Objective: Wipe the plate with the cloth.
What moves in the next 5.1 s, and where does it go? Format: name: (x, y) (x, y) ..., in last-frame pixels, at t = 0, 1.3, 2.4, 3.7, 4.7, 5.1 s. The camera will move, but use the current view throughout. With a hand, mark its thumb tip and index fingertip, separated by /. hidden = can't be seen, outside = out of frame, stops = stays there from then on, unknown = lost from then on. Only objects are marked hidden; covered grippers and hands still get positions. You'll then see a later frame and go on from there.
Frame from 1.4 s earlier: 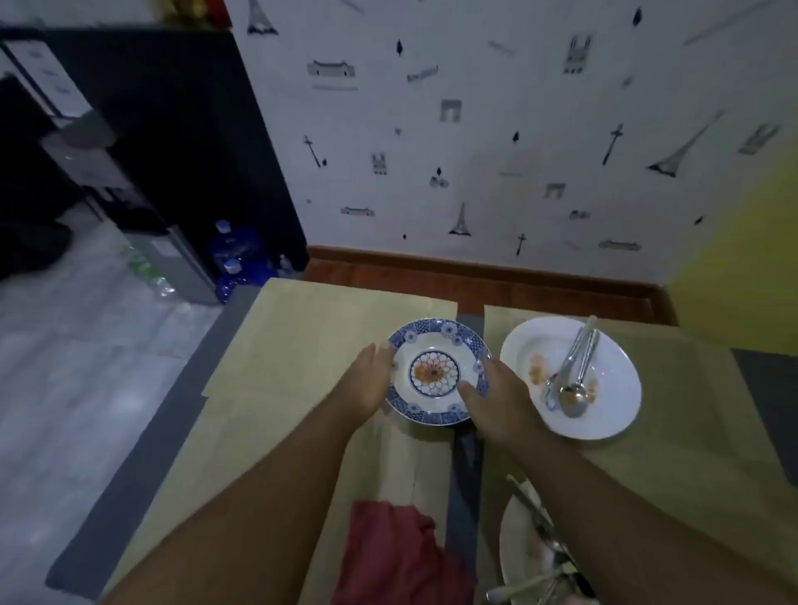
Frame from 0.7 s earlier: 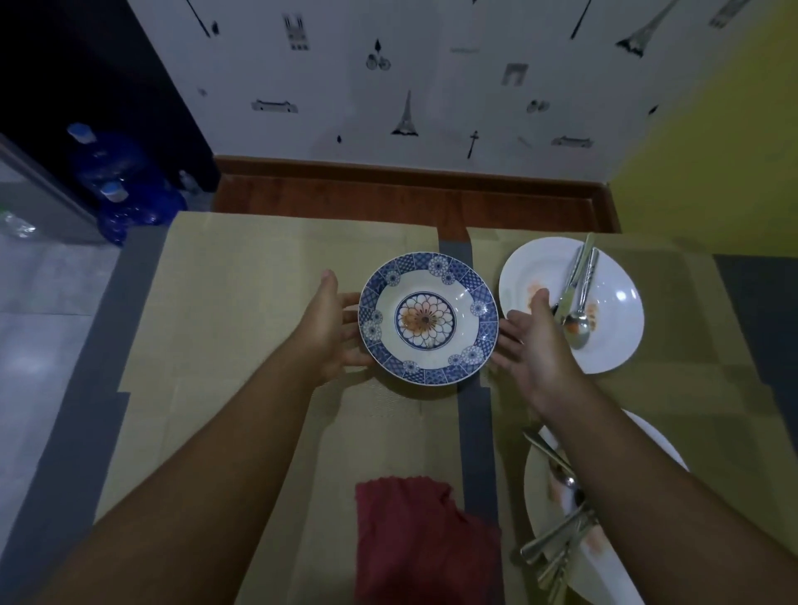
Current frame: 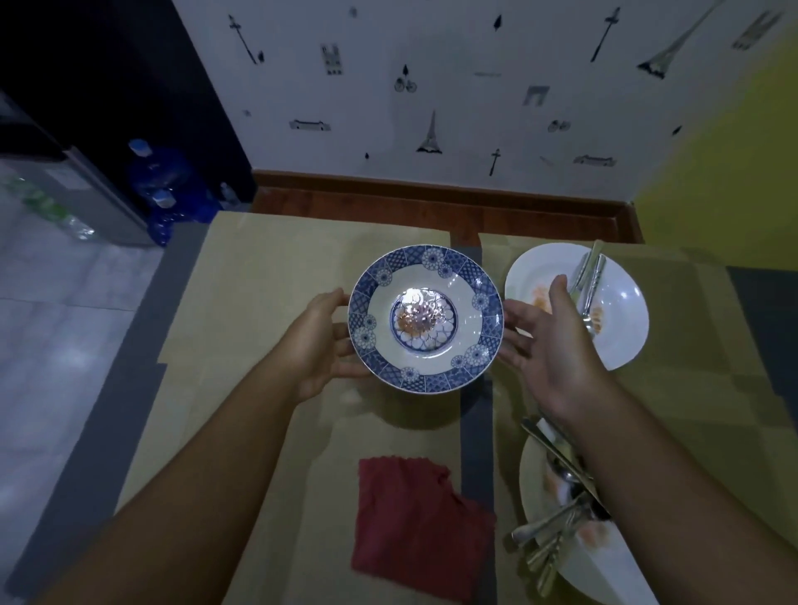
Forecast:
blue-rimmed plate with flower center: (425, 319) (296, 484) (364, 493) (371, 479) (362, 493) (369, 502)
red cloth: (419, 528) (402, 506) (340, 490) (337, 512) (347, 457) (333, 474)
left hand: (343, 296)/(365, 309) (222, 526)/(240, 504) (287, 515)/(304, 500) (290, 506)/(309, 485) (276, 514)/(300, 497) (280, 519)/(305, 504)
right hand: (555, 279)/(495, 303) (408, 574)/(385, 512) (381, 554)/(320, 510) (346, 556)/(326, 514) (362, 479)/(345, 471) (354, 505)/(337, 495)

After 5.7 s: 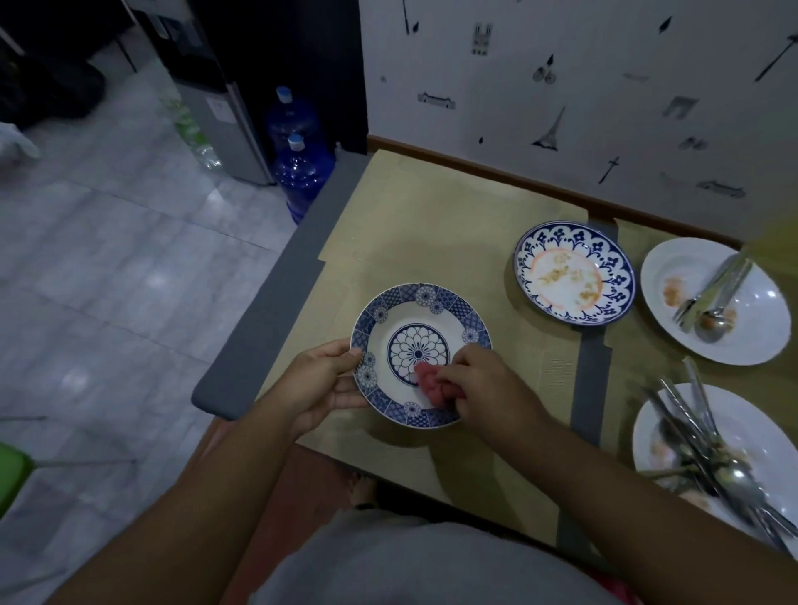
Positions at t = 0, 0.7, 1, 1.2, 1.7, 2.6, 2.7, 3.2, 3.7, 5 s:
blue-rimmed plate with flower center: (420, 355) (400, 347) stops
white dish with navy arch pattern: (574, 274) (574, 274) (574, 274) (574, 274) (570, 273) (562, 315) (565, 327) (541, 339) (540, 351) (564, 359)
red cloth: (434, 384) (401, 354) (410, 338) (460, 321) (613, 288) (559, 316) (533, 328) (503, 333) (506, 322) (542, 368)
left hand: (361, 354)/(374, 347) (338, 308)/(356, 324) (326, 267)/(347, 289) (390, 266)/(406, 291) (529, 267)/(535, 278) (510, 306)/(519, 298) (510, 312)/(525, 302) (479, 314)/(496, 305) (479, 326)/(496, 315) (500, 345)/(512, 333)
right hand: (452, 386)/(442, 386) (413, 371)/(397, 365) (432, 362)/(409, 337) (480, 346)/(458, 320) (624, 303)/(618, 281) (563, 341)/(549, 310) (545, 361)/(527, 328) (512, 368)/(495, 320) (504, 355)/(488, 343) (540, 410)/(520, 374)

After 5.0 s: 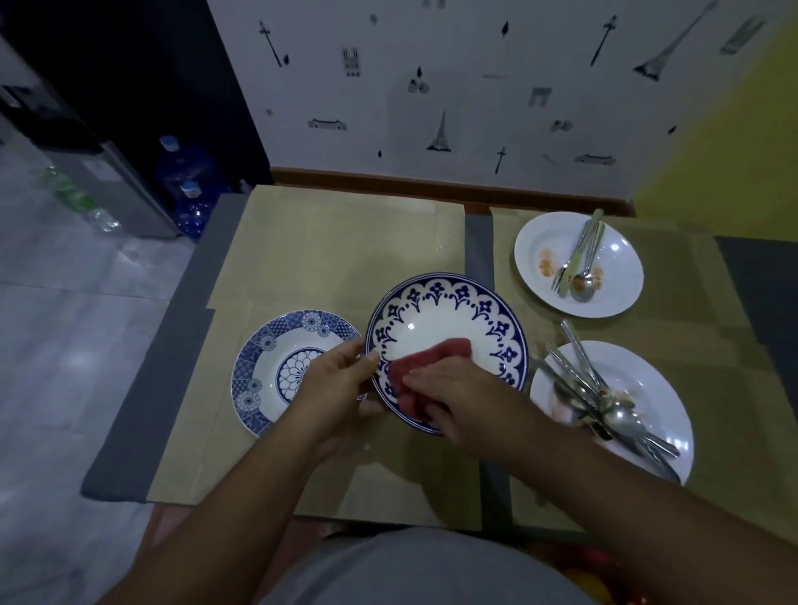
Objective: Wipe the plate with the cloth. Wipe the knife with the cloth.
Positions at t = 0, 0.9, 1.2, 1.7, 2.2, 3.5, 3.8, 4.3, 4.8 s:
white dish with navy arch pattern: (446, 352) (466, 350) (444, 342) (353, 265) (310, 245) stops
red cloth: (419, 368) (461, 347) (431, 356) (353, 268) (319, 255) (476, 321) (615, 384) (653, 432) (623, 442)
left hand: (379, 355)/(390, 340) (398, 361)/(411, 346) (381, 361)/(393, 347) (295, 274)/(307, 268) (263, 252)/(273, 248) (408, 304)/(431, 330) (518, 366)/(530, 391) (535, 428)/(529, 427) (536, 460)/(536, 448)
right hand: (424, 408)/(401, 378) (467, 368)/(448, 337) (446, 390)/(426, 366) (366, 283)/(353, 273) (330, 264)/(318, 259) (488, 336)/(478, 299) (629, 399)/(613, 361) (666, 453)/(656, 410) (637, 462)/(626, 419)

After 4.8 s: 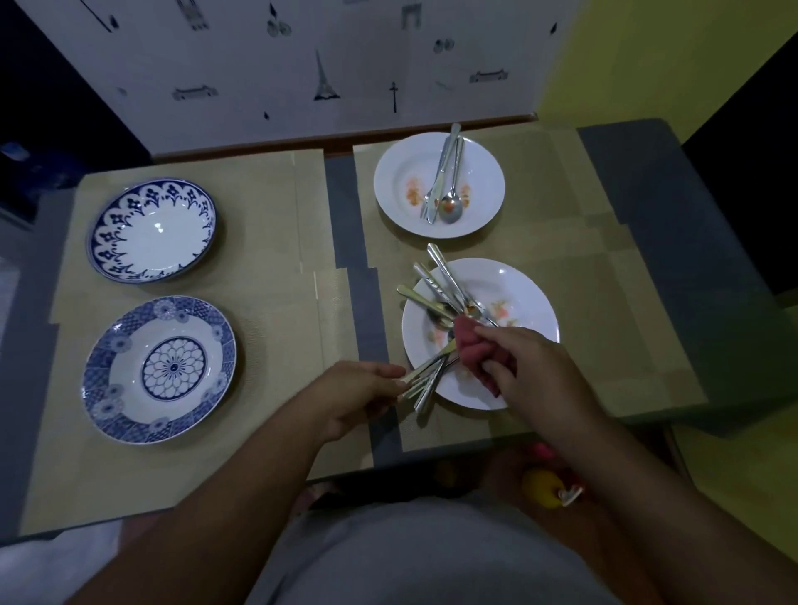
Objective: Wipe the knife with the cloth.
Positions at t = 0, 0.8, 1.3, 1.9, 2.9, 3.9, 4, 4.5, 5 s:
red cloth: (475, 349) (398, 342) (352, 333) (360, 271) (361, 302) (345, 297) (341, 305) (317, 335) (317, 342)
silver table knife: (439, 357) (385, 384) (358, 362) (363, 324) (359, 341) (331, 339) (322, 348) (285, 380) (279, 372)
left hand: (404, 388)/(409, 376) (354, 450)/(378, 412) (340, 416)/(358, 381) (338, 397)/(356, 365) (345, 377)/(357, 365) (323, 373)/(333, 361) (317, 380)/(324, 370) (291, 407)/(287, 402) (292, 419)/(295, 394)
right hand: (490, 365)/(475, 327) (419, 362)/(402, 324) (372, 352)/(357, 343) (377, 287)/(368, 282) (384, 324)/(362, 300) (364, 316)/(348, 291) (359, 322)/(343, 301) (341, 346)/(318, 329) (340, 353)/(317, 336)

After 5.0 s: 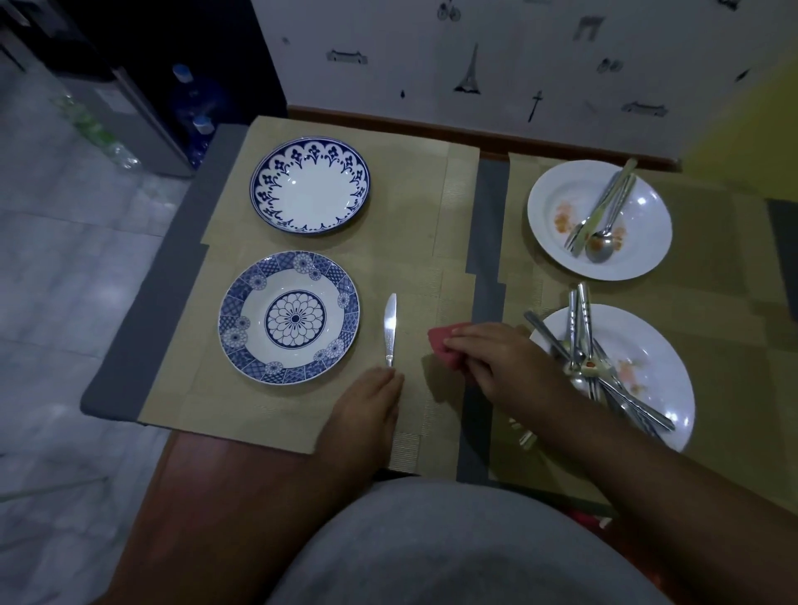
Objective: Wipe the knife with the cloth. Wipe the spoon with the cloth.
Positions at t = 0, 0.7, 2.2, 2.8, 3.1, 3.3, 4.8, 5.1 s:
red cloth: (446, 344) (440, 354) (591, 399) (533, 381) (467, 386) (479, 358) (628, 345) (618, 346)
silver spoon: hidden hidden (534, 425) (460, 413) (462, 401) (474, 387) (593, 391) (578, 380)
left hand: (393, 406)/(399, 382) (386, 412)/(391, 374) (497, 434)/(509, 438) (434, 455)/(443, 447) (447, 437)/(461, 422) (456, 425)/(474, 408) (564, 427)/(582, 421) (562, 398)/(571, 410)
right hand: (466, 364)/(448, 339) (463, 372)/(443, 348) (613, 428)/(598, 396) (536, 408)/(529, 371) (491, 414)/(472, 379) (497, 377)/(479, 360) (656, 373)/(632, 354) (642, 370)/(623, 354)

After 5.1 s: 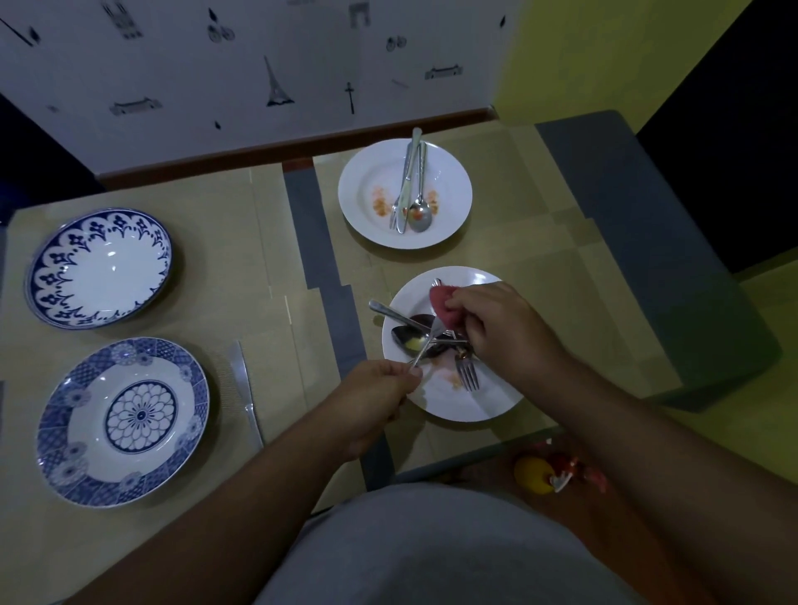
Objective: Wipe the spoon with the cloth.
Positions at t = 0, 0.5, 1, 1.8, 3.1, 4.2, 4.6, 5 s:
red cloth: (444, 306) (421, 348) (453, 326) (415, 354) (417, 322) (332, 363) (350, 357) (417, 354)
silver spoon: (423, 352) (417, 375) (418, 378) (406, 383) (396, 389) (266, 394) stops
left hand: (415, 374)/(428, 382) (422, 386)/(432, 380) (413, 397)/(424, 387) (417, 389)/(424, 391) (392, 403)/(413, 396) (282, 423)/(287, 423) (312, 391)/(322, 395) (368, 372)/(380, 373)
right hand: (471, 318)/(451, 311) (443, 370)/(419, 351) (456, 311)/(434, 304) (435, 371)/(419, 353) (433, 334)/(415, 322) (336, 347)/(312, 344) (352, 327)/(339, 339) (428, 317)/(411, 328)

